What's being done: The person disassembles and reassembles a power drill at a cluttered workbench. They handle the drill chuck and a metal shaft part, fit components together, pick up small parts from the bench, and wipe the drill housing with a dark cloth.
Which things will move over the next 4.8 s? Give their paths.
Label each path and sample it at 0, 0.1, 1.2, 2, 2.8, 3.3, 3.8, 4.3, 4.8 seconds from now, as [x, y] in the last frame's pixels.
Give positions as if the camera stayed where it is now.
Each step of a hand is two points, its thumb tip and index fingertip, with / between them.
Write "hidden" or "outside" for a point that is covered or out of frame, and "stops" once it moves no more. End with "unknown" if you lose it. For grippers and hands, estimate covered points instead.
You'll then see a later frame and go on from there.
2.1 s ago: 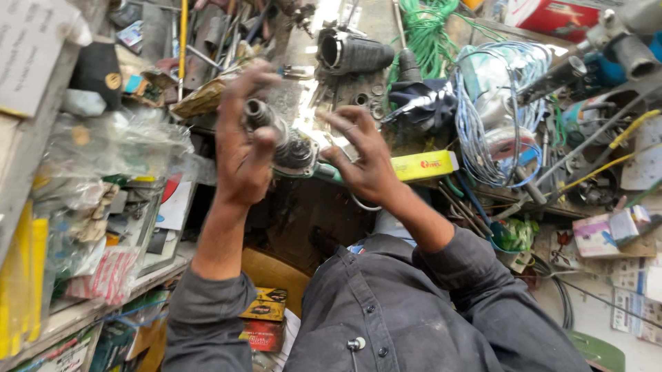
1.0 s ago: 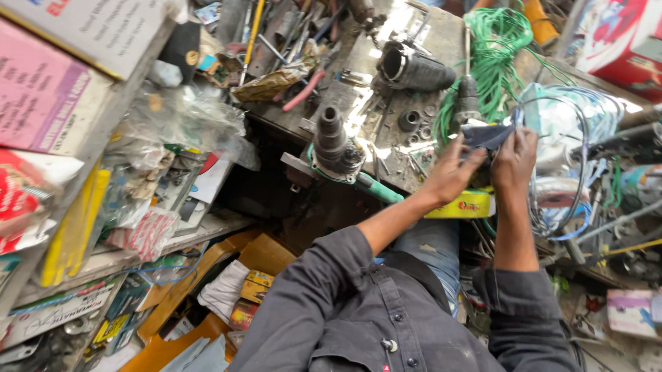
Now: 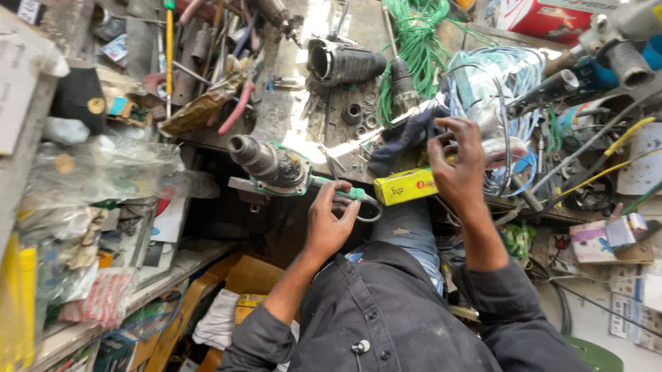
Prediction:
crumpled grease packet: [202, 106] [202, 106] [208, 62] [277, 206] [287, 222] [205, 158] [215, 99] [224, 52] [210, 82]
left hand: [357, 201]/[349, 187] [334, 209]/[327, 197] [213, 98]/[191, 80] [274, 238]/[254, 212] [271, 238]/[263, 224] [200, 183]/[168, 157] [204, 46]/outside [234, 67]/[205, 23] [221, 106]/[200, 85]
right hand: [433, 141]/[438, 123] [434, 147]/[440, 130] [402, 153]/[407, 137] [281, 225]/[277, 208] [297, 243]/[280, 211] [357, 189]/[332, 160] [336, 164]/[304, 126] [319, 167]/[288, 131] [316, 166]/[282, 143]

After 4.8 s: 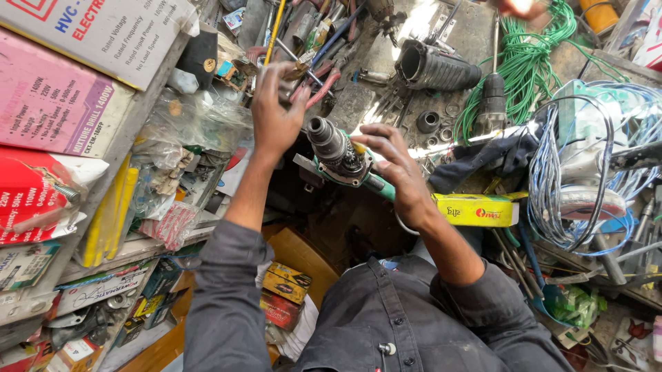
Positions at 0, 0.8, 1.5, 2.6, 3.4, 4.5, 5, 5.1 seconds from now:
left hand: [307, 89]/[295, 66] [300, 166]/[290, 152] [308, 180]/[300, 167] [322, 194]/[315, 183] [318, 194]/[311, 183] [326, 196]/[320, 185] [329, 198]/[324, 187] [329, 199]/[325, 188]
right hand: [379, 166]/[353, 136] [384, 165]/[362, 133] [373, 192]/[370, 154] [369, 201]/[366, 160] [368, 205]/[350, 165] [369, 190]/[352, 151] [360, 204]/[364, 163] [358, 203]/[361, 162]

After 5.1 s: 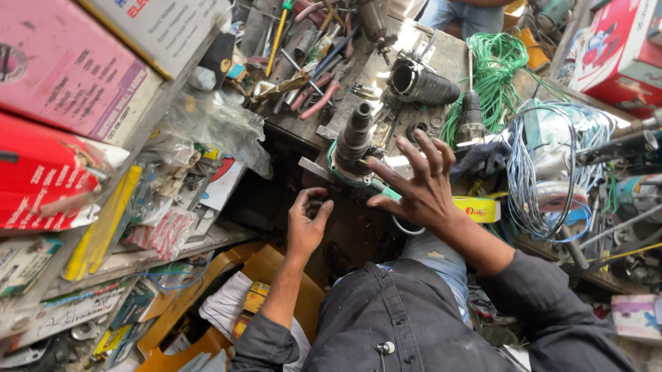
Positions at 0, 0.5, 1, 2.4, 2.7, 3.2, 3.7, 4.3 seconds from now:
dark cloth: [482, 159] [482, 159] [482, 159] [493, 149] [491, 153] [485, 157] [467, 166] [456, 165]
left hand: [331, 203]/[326, 193] [333, 203]/[328, 193] [334, 203]/[328, 193] [495, 161]/[495, 155] [487, 150]/[488, 145] [478, 151]/[476, 152] [467, 169]/[461, 173] [438, 192]/[421, 174]
right hand: [369, 201]/[373, 162] [364, 196]/[379, 147] [447, 182]/[375, 140] [503, 167]/[504, 164] [460, 188]/[469, 174] [468, 190]/[473, 174] [470, 183]/[480, 176] [542, 192]/[651, 190]

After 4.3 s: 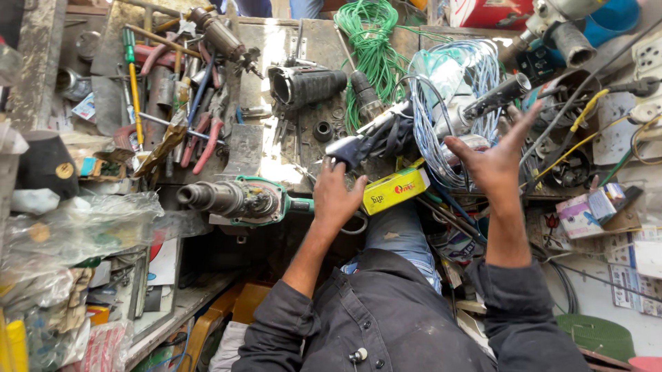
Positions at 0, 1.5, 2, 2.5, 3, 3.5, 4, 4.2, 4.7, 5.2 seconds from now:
angle grinder with coiled blue cable: [457, 109] [496, 58] [358, 71] [246, 81] [153, 89] stops
black drill housing: [306, 86] [306, 86] [306, 86] [306, 86] [306, 86] [306, 86] [306, 86] [306, 86] [301, 68] [336, 46]
left hand: [364, 178]/[344, 166] [351, 237]/[341, 214] [333, 247]/[318, 227] [300, 261]/[283, 245] [267, 262]/[253, 248] [209, 253]/[193, 243] [223, 252]/[207, 242] [225, 256]/[207, 246] [203, 274]/[183, 268] [236, 240]/[219, 230]
right hand: [452, 142]/[537, 106] [532, 35]/[562, 38] unknown

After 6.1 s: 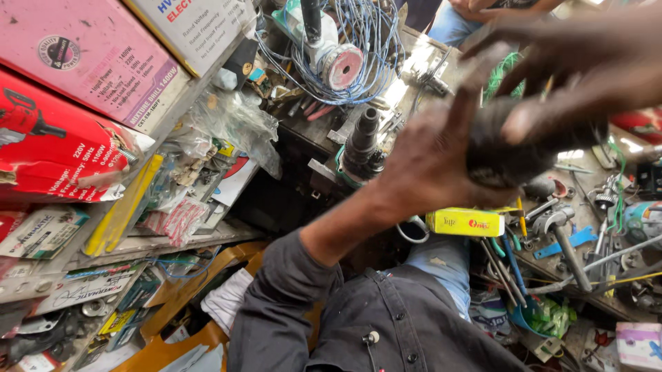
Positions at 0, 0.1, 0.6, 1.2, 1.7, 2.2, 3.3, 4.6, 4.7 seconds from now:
black drill housing: [522, 139] [516, 92] [380, 62] [378, 106] [379, 120] [377, 133] [377, 132] [372, 167] [371, 170]
left hand: [520, 193]/[496, 54] [503, 174]/[460, 38] [390, 130]/[371, 31] [341, 119]/[357, 73] [337, 123]/[371, 89] [336, 132]/[374, 101] [343, 126]/[373, 104] [339, 145]/[374, 123] [339, 147]/[373, 124]
right hand: [502, 153]/[503, 107] [493, 130]/[497, 71] [373, 95]/[406, 7] [370, 132]/[394, 69] [367, 146]/[390, 77] [365, 159]/[389, 96] [362, 154]/[379, 99] [359, 167]/[380, 117] [360, 168]/[381, 118]

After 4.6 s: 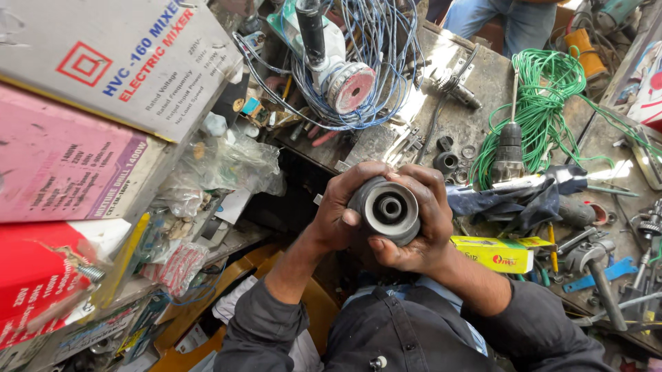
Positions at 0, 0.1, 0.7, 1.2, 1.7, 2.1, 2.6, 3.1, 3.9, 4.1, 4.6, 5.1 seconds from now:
black drill housing: [385, 210] [385, 212] [389, 213] [390, 213] [387, 214] [387, 214] [385, 215] [386, 214] [387, 207] [386, 203] [389, 192] [391, 208]
left hand: [347, 222]/[388, 173] [347, 225]/[387, 174] [352, 222]/[392, 175] [352, 223]/[393, 175] [349, 225]/[393, 175] [346, 224]/[390, 176] [349, 221]/[388, 177] [348, 223]/[387, 176] [349, 214]/[386, 167] [346, 213]/[385, 156] [416, 251]/[395, 165] [422, 264]/[405, 187]
right hand: [371, 238]/[396, 176] [372, 240]/[397, 177] [375, 241]/[403, 177] [375, 242]/[402, 175] [372, 243]/[401, 180] [369, 242]/[399, 180] [372, 242]/[398, 180] [371, 241]/[397, 180] [427, 263]/[413, 151] [503, 251]/[426, 106] [354, 230]/[357, 178] [358, 224]/[364, 196]

